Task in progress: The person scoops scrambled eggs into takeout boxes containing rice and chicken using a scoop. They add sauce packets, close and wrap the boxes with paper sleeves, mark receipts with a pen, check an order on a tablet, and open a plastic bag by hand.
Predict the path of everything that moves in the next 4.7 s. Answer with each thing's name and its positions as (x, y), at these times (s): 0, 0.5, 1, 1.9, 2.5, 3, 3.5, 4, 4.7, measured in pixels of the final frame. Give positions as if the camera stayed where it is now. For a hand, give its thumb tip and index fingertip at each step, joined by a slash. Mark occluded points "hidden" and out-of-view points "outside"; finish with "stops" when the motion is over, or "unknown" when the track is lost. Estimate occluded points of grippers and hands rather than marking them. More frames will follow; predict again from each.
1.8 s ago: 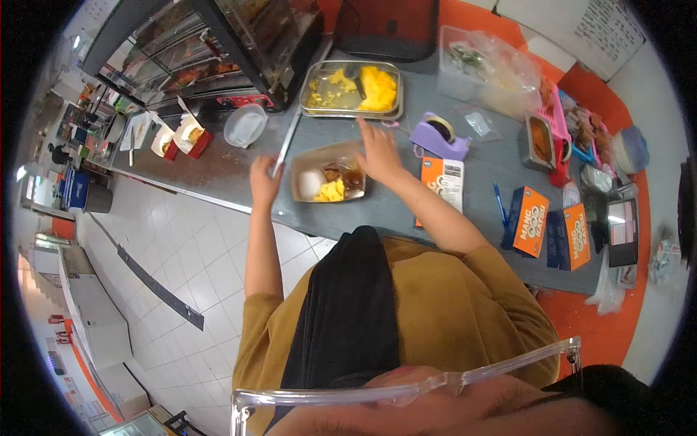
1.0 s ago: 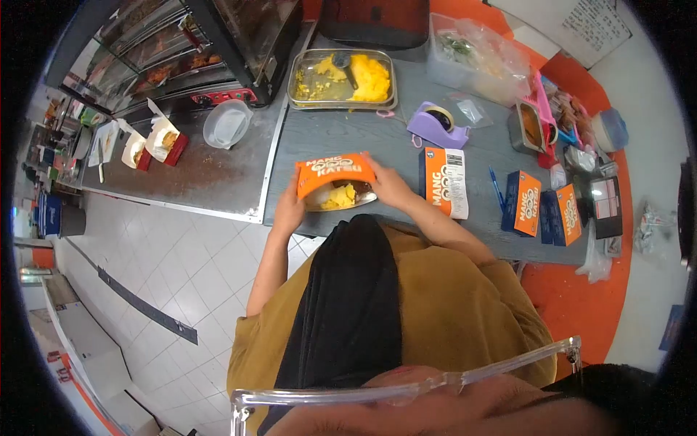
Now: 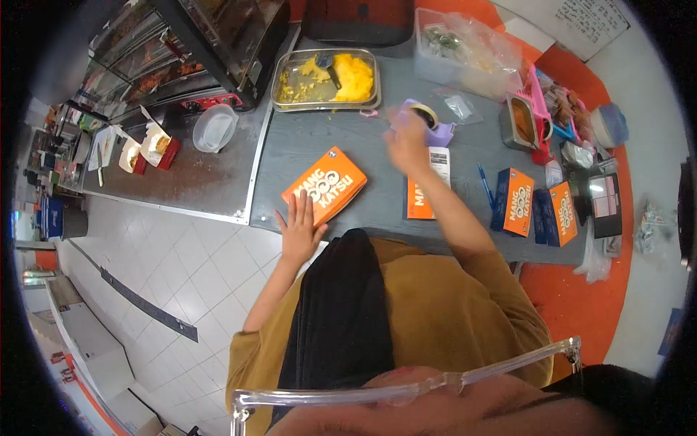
orange Mang Katsu takeout box: (325, 186) (343, 175) (394, 165) (528, 198) (528, 191) stops
orange takeout box with receipt: (428, 183) (428, 183) (428, 183) (434, 182) (431, 202) (553, 203) stops
left hand: (327, 226)/(308, 198) (360, 200)/(350, 171) (404, 201)/(398, 170) (464, 197)/(453, 157) (450, 219)/(447, 186) (566, 220)/(568, 194) (544, 243)/(544, 234) (554, 244)/(553, 240) (561, 237)/(561, 234)
right hand: (387, 133)/(391, 112) (463, 125)/(460, 128) (426, 182)/(424, 150) (531, 202)/(542, 198) (568, 219)/(558, 214) (584, 210)/(583, 208) (599, 198)/(603, 195) (587, 199)/(591, 196) (589, 199)/(594, 197)

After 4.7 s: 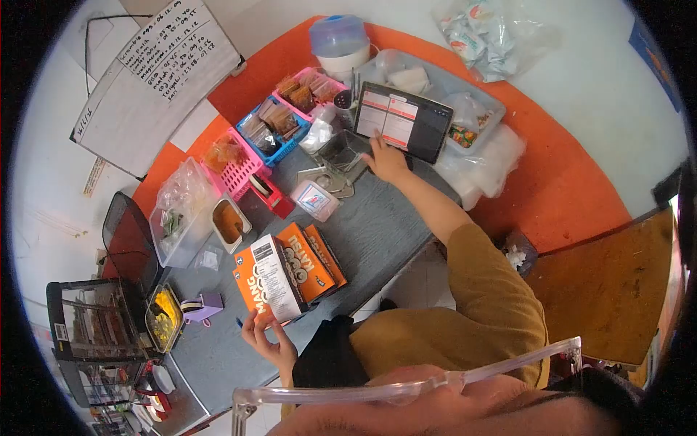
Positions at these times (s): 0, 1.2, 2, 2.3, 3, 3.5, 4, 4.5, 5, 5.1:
clear plastic bag: hidden (496, 152) (501, 142) (517, 121) (244, 336) (261, 396) (239, 430) (249, 429) (265, 422) (260, 413)
left hand: (274, 322)/(270, 321) (284, 313)/(282, 313) (281, 325)/(278, 325) (283, 313)/(279, 313) (227, 351)/(214, 340) (210, 387)/(207, 374) outside outside (266, 430)/(249, 424) (275, 425)/(250, 417)
right hand: (364, 156)/(373, 140) (502, 161)/(497, 159) (505, 134)/(504, 136) (546, 106)/(547, 101) (277, 368)/(262, 358) (266, 370)/(259, 375) (262, 432)/(222, 417) (266, 427)/(261, 424) (272, 421)/(269, 414) (264, 420)/(264, 414)

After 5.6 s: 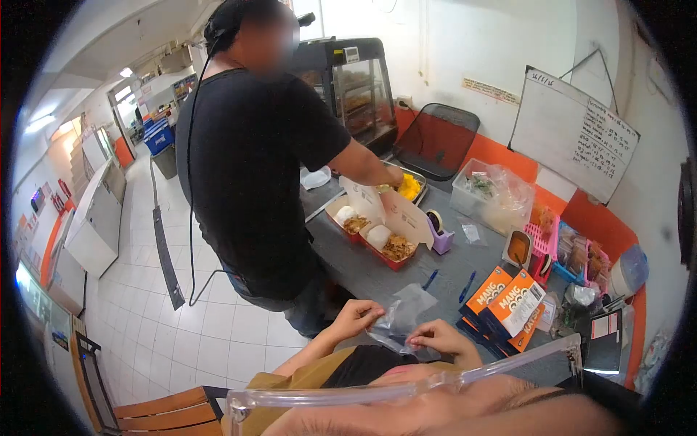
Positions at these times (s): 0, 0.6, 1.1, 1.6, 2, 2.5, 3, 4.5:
clear plastic bag: (403, 317) (392, 315) (385, 317) (388, 306) (405, 308) (404, 313) (379, 319) (435, 353)
left hand: (383, 313)/(383, 316) (373, 305)/(372, 303) (369, 308)/(367, 304) (408, 331)/(398, 324) (372, 296)/(372, 302) (332, 323)/(313, 310) (336, 310)/(334, 308) (397, 295)/(407, 306)
right hand: (411, 342)/(407, 342) (402, 324)/(404, 328) (396, 336)/(395, 339) (403, 320)/(406, 324) (428, 316)/(435, 321) (483, 311)/(492, 293) (426, 336)/(417, 324) (473, 397)/(476, 392)

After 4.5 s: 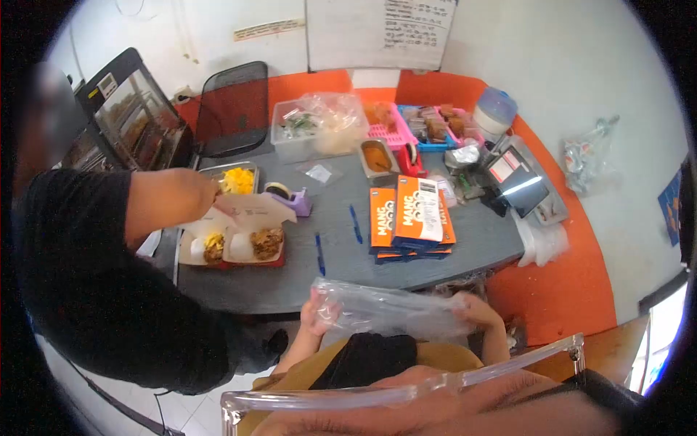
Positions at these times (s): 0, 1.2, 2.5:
clear plastic bag: (390, 310) (492, 239) (496, 236)
left hand: (309, 294)/(327, 297) (450, 249)/(445, 243) (466, 237)/(458, 239)
right hand: (454, 310)/(451, 302) (527, 231)/(522, 221) (528, 228)/(524, 213)

